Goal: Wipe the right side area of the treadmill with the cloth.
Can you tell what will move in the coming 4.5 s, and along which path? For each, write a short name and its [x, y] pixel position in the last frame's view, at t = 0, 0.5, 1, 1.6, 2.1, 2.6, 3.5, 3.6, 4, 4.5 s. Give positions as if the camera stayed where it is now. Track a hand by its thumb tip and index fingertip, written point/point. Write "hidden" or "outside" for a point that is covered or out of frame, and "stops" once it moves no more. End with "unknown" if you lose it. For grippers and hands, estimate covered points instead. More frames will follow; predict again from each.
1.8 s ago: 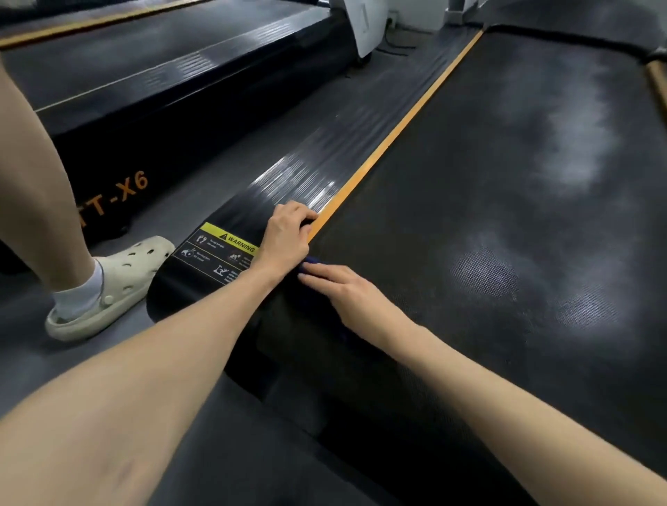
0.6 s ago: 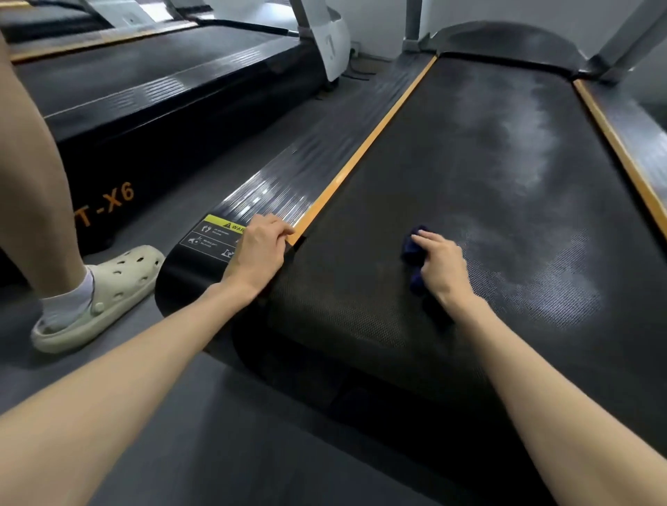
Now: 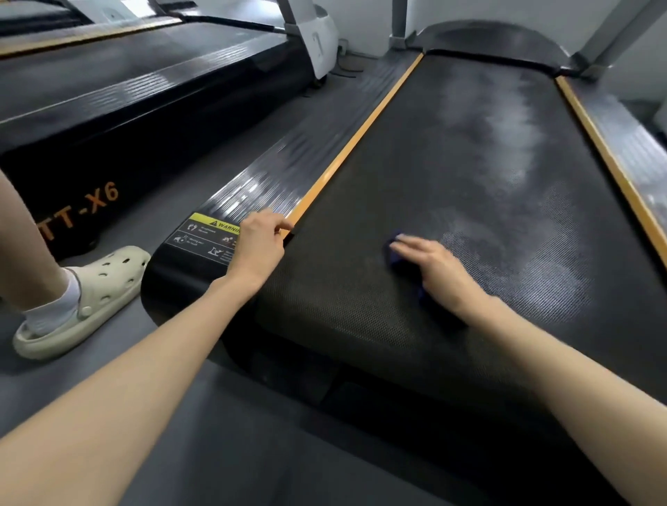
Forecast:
dark blue cloth: [409, 268] [331, 253] [303, 276] [430, 264] [498, 235] [483, 235] [479, 250] [416, 265] [397, 282] [388, 281]
left hand: [274, 226]/[288, 220] [268, 239]/[281, 225] [265, 236]/[281, 223] [353, 231]/[366, 222] [392, 228]/[398, 214] [323, 232]/[295, 205] [308, 215]/[298, 213] [308, 215]/[298, 211] [305, 223]/[291, 212] [299, 223]/[292, 211]
right hand: [427, 268]/[398, 243] [347, 251]/[321, 226] [318, 275]/[283, 253] [452, 267]/[417, 241] [510, 239]/[489, 213] [486, 245]/[488, 222] [495, 249]/[480, 221] [429, 264]/[403, 240] [412, 280]/[377, 267] [409, 279]/[381, 247]

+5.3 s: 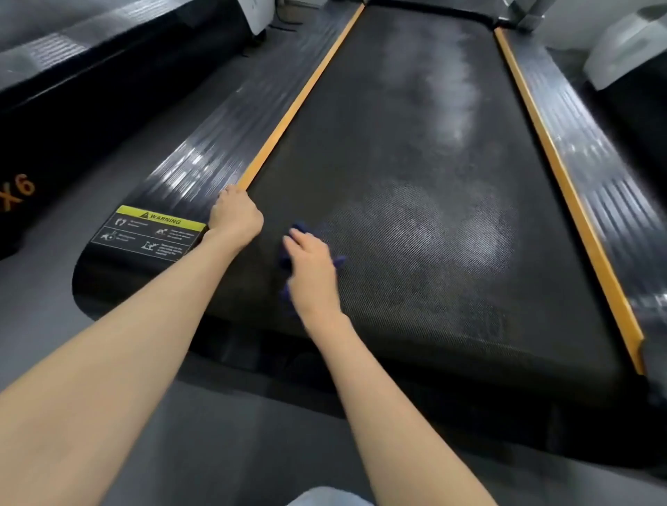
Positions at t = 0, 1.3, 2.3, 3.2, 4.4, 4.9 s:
dark blue cloth: [297, 263] [397, 276] [421, 236] [427, 237] [488, 179] [513, 208]
left hand: [243, 206]/[231, 191] [242, 205]/[228, 191] [245, 206]/[232, 188] [439, 237]/[434, 201] [498, 169]/[502, 154] [540, 194]/[558, 189]
right hand: [301, 269]/[294, 243] [410, 282]/[394, 242] [427, 245]/[421, 215] [606, 248]/[609, 227] [605, 213]/[598, 203] [603, 214]/[600, 201]

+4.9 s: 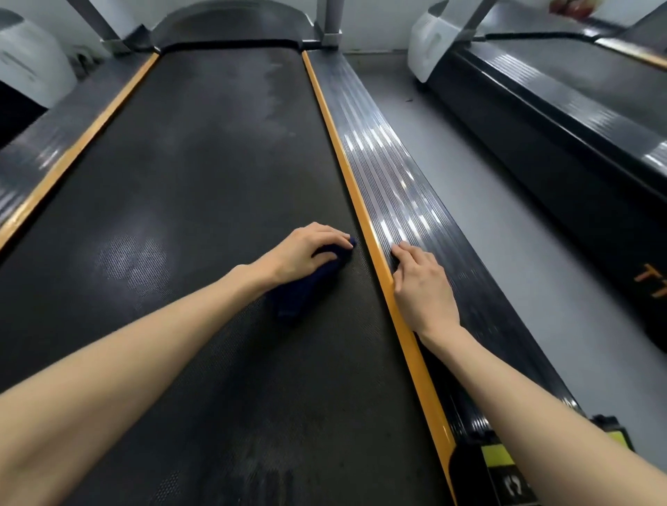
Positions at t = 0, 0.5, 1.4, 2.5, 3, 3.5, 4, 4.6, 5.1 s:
dark blue cloth: [310, 280] [313, 259] [301, 262] [320, 261] [343, 295] [356, 332] [349, 398] [357, 442] [356, 428]
left hand: [333, 254]/[350, 241] [325, 240]/[330, 229] [307, 250]/[319, 230] [328, 253]/[339, 238] [345, 289]/[360, 281] [345, 329]/[367, 318] [362, 406]/[380, 384] [371, 451]/[389, 422] [372, 428]/[388, 402]
right hand: [398, 262]/[396, 242] [398, 262]/[396, 242] [399, 263]/[397, 243] [399, 264]/[398, 242] [399, 264]/[397, 242] [400, 265]/[398, 244] [399, 266]/[399, 244] [412, 288]/[405, 273] [418, 291]/[413, 278]

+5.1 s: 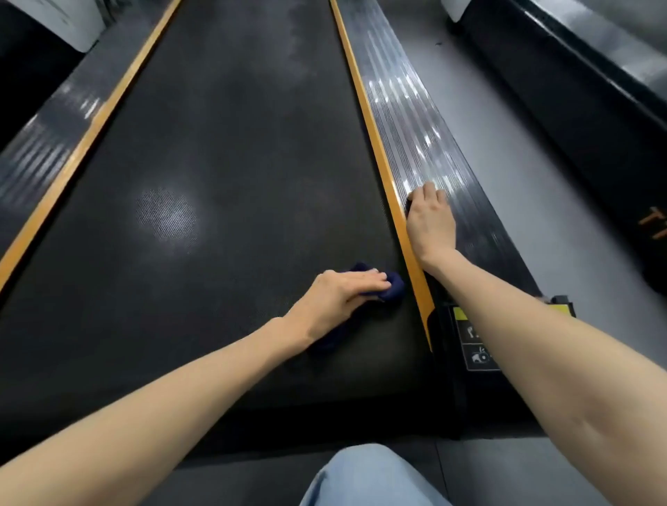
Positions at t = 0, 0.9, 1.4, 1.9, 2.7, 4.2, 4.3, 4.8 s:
dark blue cloth: [360, 299] [371, 314] [368, 342] [347, 289] [303, 342] [219, 292] [247, 292] [212, 292]
left hand: [372, 299]/[386, 283] [372, 313]/[393, 303] [366, 345]/[390, 335] [350, 277]/[365, 260] [302, 345]/[322, 335] [211, 282]/[215, 260] [239, 282]/[245, 261] [191, 290]/[202, 257]
right hand: [419, 205]/[416, 196] [419, 210]/[418, 195] [422, 212]/[419, 196] [418, 240]/[420, 221] [425, 248]/[420, 225] [419, 251]/[422, 222] stops

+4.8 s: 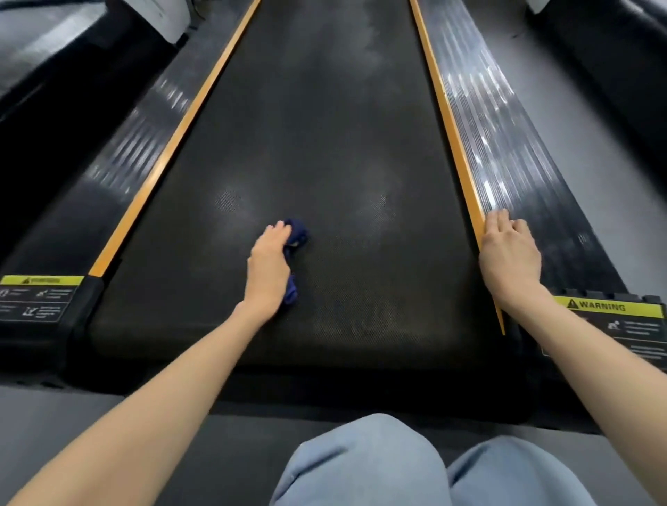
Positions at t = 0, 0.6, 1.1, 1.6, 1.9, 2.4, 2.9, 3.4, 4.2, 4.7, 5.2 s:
dark blue cloth: [291, 259] [373, 280] [418, 277] [423, 292] [430, 316] [337, 320] [337, 321] [394, 319] [354, 291] [397, 309] [430, 306]
left hand: [274, 254]/[285, 227] [353, 274]/[377, 246] [423, 272]/[443, 260] [430, 277]/[455, 269] [432, 315]/[456, 310] [352, 312]/[368, 311] [352, 309]/[368, 309] [401, 304]/[421, 300] [346, 276]/[369, 261] [382, 297]/[410, 276] [424, 287]/[454, 279]
right hand: [497, 239]/[502, 211] [498, 237]/[503, 213] [496, 235]/[497, 215] [508, 249]/[498, 245] [510, 256]/[498, 257] [493, 254]/[495, 248] [473, 260]/[467, 242] [472, 259]/[467, 241] [468, 250]/[459, 237] [500, 263]/[492, 249] [527, 283]/[517, 281]

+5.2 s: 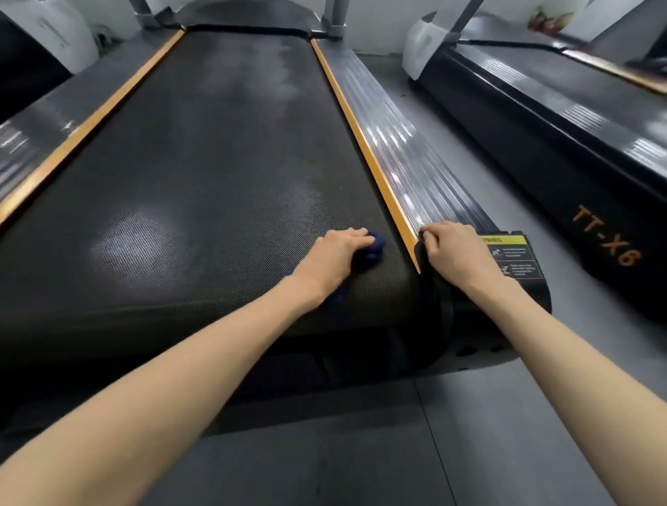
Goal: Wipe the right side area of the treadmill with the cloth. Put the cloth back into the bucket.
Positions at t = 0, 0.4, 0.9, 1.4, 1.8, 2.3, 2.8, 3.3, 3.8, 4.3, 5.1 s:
dark blue cloth: [355, 264] [359, 259] [352, 245] [282, 261] [327, 262] [228, 272] [310, 255] [179, 247] [95, 260] outside hidden
left hand: [348, 246]/[373, 237] [362, 241]/[382, 233] [349, 233]/[369, 224] [261, 250]/[279, 227] [328, 255]/[338, 235] [205, 264]/[212, 237] [295, 243]/[305, 221] [155, 245]/[168, 216] [86, 225]/[93, 216] outside unknown
right hand: [429, 228]/[423, 233] [429, 230]/[423, 234] [428, 229]/[423, 232] [426, 229]/[423, 233] [424, 230]/[421, 237] [425, 228]/[423, 234] [424, 229]/[423, 235] [355, 219]/[349, 205] [120, 232]/[107, 197] outside unknown

